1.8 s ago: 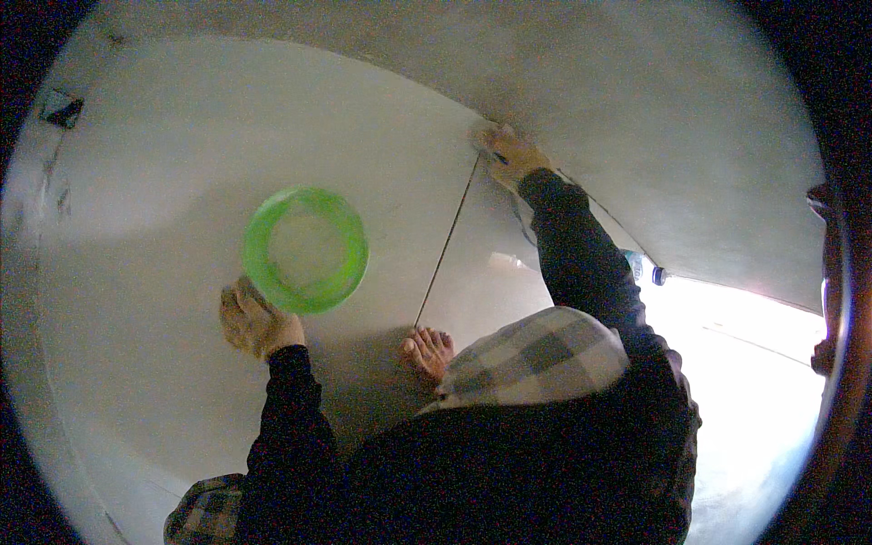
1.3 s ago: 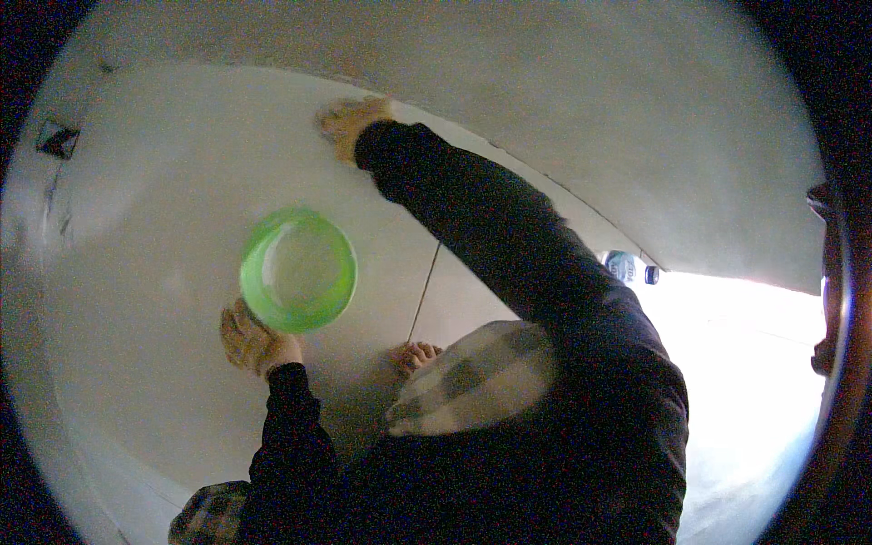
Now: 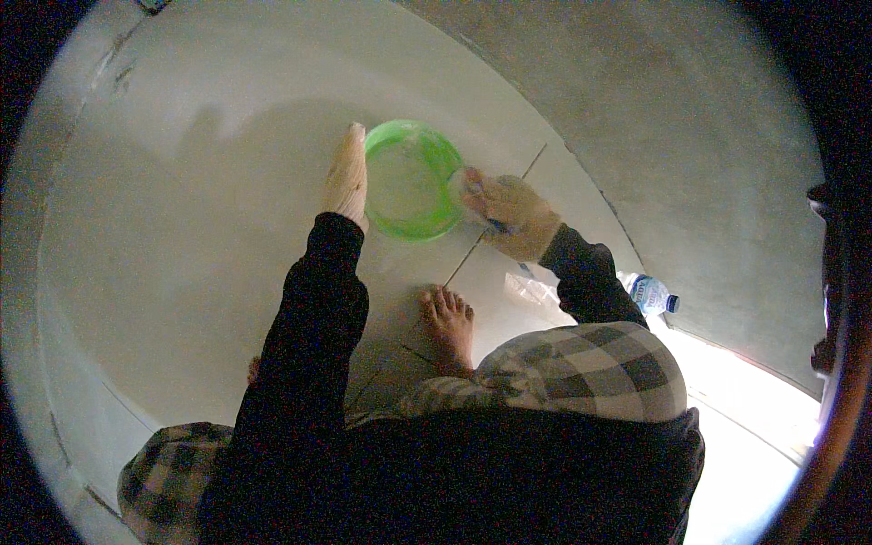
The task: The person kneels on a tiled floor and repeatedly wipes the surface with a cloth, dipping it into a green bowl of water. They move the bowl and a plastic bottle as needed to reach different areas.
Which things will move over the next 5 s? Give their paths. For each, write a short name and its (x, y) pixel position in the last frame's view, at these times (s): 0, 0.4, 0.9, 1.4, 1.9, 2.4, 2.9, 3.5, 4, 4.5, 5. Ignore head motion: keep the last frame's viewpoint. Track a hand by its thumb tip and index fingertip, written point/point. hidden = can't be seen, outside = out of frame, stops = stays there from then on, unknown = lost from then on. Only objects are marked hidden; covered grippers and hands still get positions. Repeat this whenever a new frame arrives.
green plastic bowl: (411, 180) (423, 174) (387, 168) (380, 182) (390, 178) (390, 183) (419, 186) (422, 183) (401, 185) (380, 142) (388, 143)
white flip-flop with blue straps: (493, 218) (540, 269) (539, 249) (513, 239) (507, 223) (512, 176) (463, 173) (489, 248) (413, 180) (546, 209) (571, 150)
left hand: (360, 141)/(380, 145) (386, 150)/(382, 131) (344, 142)/(351, 112) (340, 157)/(346, 132) (363, 154)/(374, 124) (365, 139)/(358, 133) (419, 141)/(404, 135) (422, 132)/(406, 136) (377, 154)/(380, 132) (271, 160)/(303, 155) (260, 149)/(303, 160)
right hand: (487, 228)/(469, 197) (520, 269)/(497, 239) (525, 236)/(501, 203) (506, 248)/(510, 216) (514, 230)/(506, 210) (517, 187)/(489, 160) (487, 190)/(439, 178) (456, 240)/(431, 220) (420, 201)/(402, 180) (543, 192)/(547, 169) (554, 150)/(548, 124)

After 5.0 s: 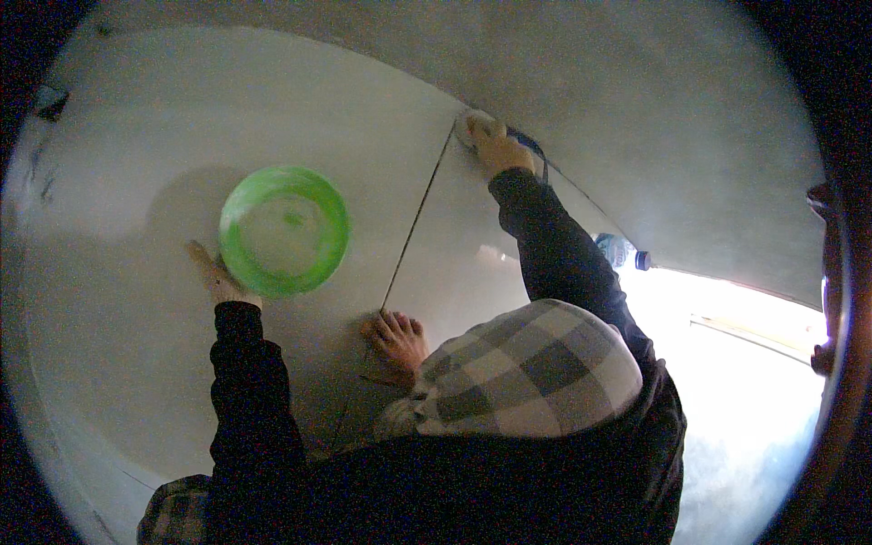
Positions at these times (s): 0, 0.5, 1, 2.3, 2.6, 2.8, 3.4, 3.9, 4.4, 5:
white flip-flop with blue straps: (504, 144) (490, 151) (502, 152) (442, 164) stops
clear plastic bottle with blue cap: (612, 252) (612, 252) (612, 252) (612, 252) (612, 252) (612, 252) (592, 251) (676, 258) (670, 274) (692, 319)
left hand: (189, 243)/(235, 230) (189, 238)/(237, 227) (191, 245)/(232, 235) (174, 176)/(191, 144) (405, 128)/(372, 104) (570, 247)/(569, 215) (539, 247)/(547, 201) (646, 251)/(645, 224) (607, 265)/(608, 239) unknown
right hand: (485, 149)/(474, 121) (488, 159)/(478, 133) (468, 126)/(471, 125) (542, 373)/(555, 360) (482, 330)/(499, 312) (592, 395)/(607, 397) (593, 373)/(602, 386) (614, 372)/(614, 383) (618, 376)/(616, 384) (620, 380)/(621, 390)

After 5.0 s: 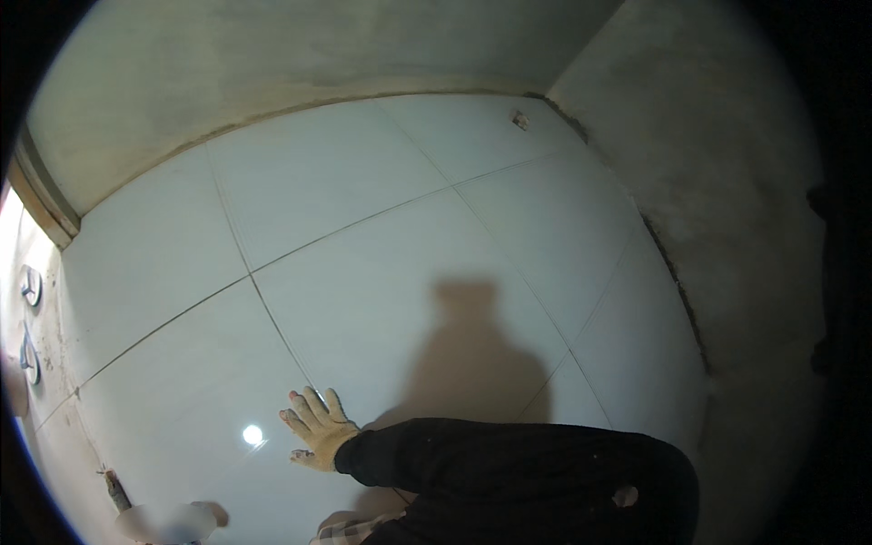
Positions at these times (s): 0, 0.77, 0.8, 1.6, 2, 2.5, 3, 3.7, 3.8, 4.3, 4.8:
right hand: (297, 454)/(287, 411) (297, 448)/(291, 405) (296, 450)/(290, 406) (316, 439)/(313, 394) (313, 437)/(311, 393) (311, 438)/(309, 394) (310, 437)/(307, 392) (309, 429)/(307, 385) (307, 435)/(300, 393) outside outside

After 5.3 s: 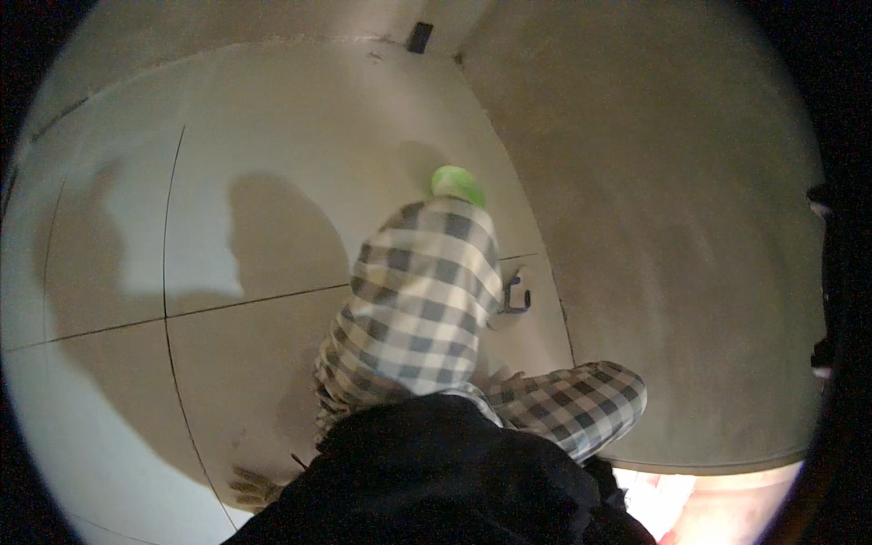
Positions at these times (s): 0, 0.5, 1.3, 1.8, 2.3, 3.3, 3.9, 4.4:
green plastic bowl: (458, 187) (458, 187) (458, 187) (458, 187) (458, 187) (458, 187) (450, 267) (475, 299)
white flip-flop with blue straps: (512, 294) (512, 294) (512, 294) (512, 294) (512, 294) (512, 294) (493, 345) (507, 396)
flat rectangular plastic scraper: (375, 56) (375, 56) (375, 56) (363, 86) (365, 103) (319, 227) stops
left hand: (262, 439)/(225, 420) (225, 456)/(179, 446) (286, 186)/(251, 182) (289, 208)/(255, 206) (293, 202)/(260, 201) (263, 222)/(234, 222) (380, 286)/(371, 289) (385, 264)/(384, 267)
right hand: (565, 433)/(572, 429) (502, 318)/(494, 303) (396, 169)/(393, 152) (374, 107)/(379, 94) (368, 119)/(372, 108) (330, 351)/(323, 330) (471, 403)/(471, 388) (490, 433)/(489, 428)

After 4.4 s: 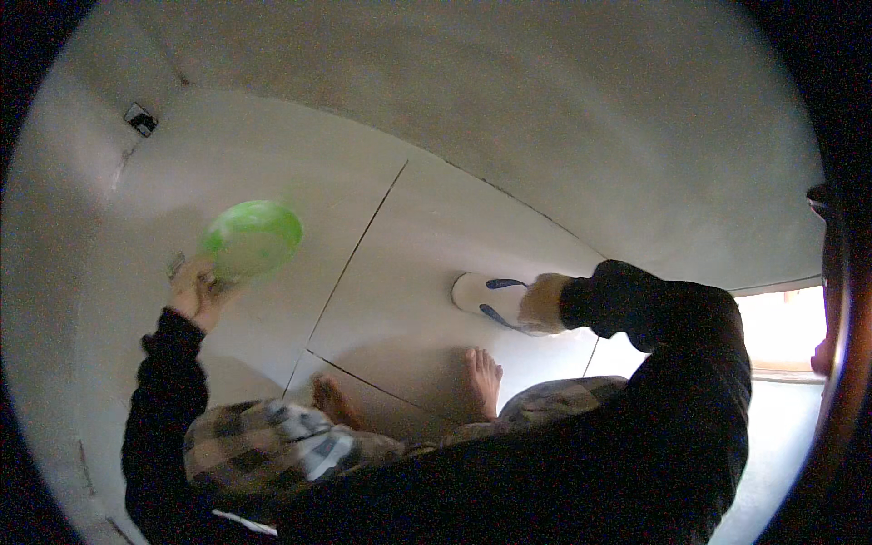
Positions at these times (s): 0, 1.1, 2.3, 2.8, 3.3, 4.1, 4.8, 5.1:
green plastic bowl: (252, 241) (437, 285) (426, 274) (426, 274) (426, 274) (426, 274) (459, 293) (460, 305)
white flip-flop with blue straps: (504, 301) (499, 326) (518, 325) stops
flat rectangular plastic scraper: (177, 264) (177, 264) (177, 264) (178, 268) (354, 179) (482, 245) (479, 271) (499, 273)
left hand: (204, 260)/(219, 254) (395, 322)/(393, 305) (173, 265)/(168, 259) (178, 264)/(174, 255) (288, 186)/(282, 181) (351, 298)/(371, 292) (398, 284)/(412, 284) (407, 289)/(427, 292)
right hand: (531, 330)/(527, 319) (487, 344)/(484, 328) (460, 366)/(449, 343) (459, 358)/(456, 334) (491, 260)/(486, 227) (486, 265)/(475, 274) (487, 286)/(481, 277) (512, 269)/(502, 272)

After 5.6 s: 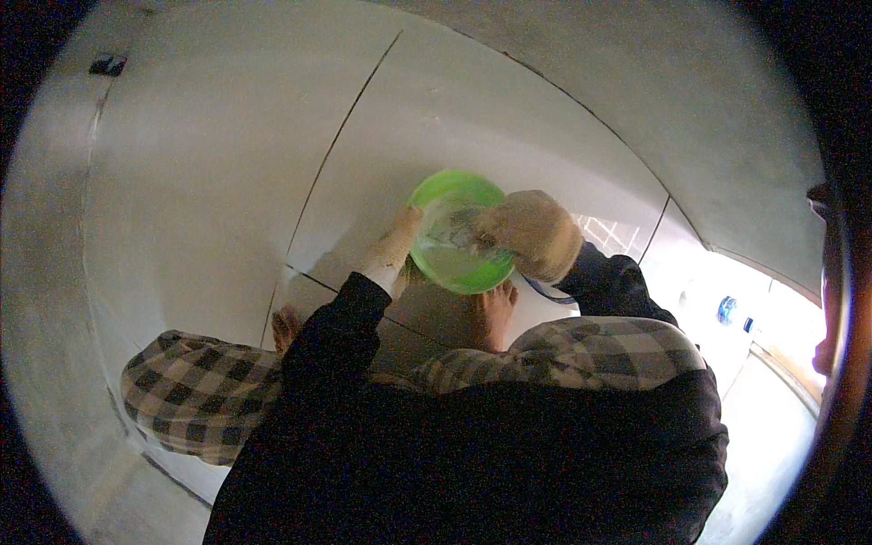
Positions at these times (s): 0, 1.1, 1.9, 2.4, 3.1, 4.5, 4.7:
green plastic bowl: (462, 232) (445, 213) (369, 182) (353, 180) (353, 180) (353, 180) (368, 172)
flat rectangular plastic scraper: (463, 230) (456, 194) (526, 146) (542, 85) (546, 67) outside (473, 34)
left hand: (416, 209)/(433, 209) (426, 236)/(408, 196) (324, 216)/(329, 207) (320, 233)/(282, 231) (325, 230)/(283, 231) (310, 196)/(301, 190) (330, 157)/(335, 150)
right hand: (498, 242)/(479, 225) (491, 204)/(476, 184) (549, 167)/(542, 141) (563, 96)/(565, 93) (551, 62)/(568, 57) outside (514, 18)/outside

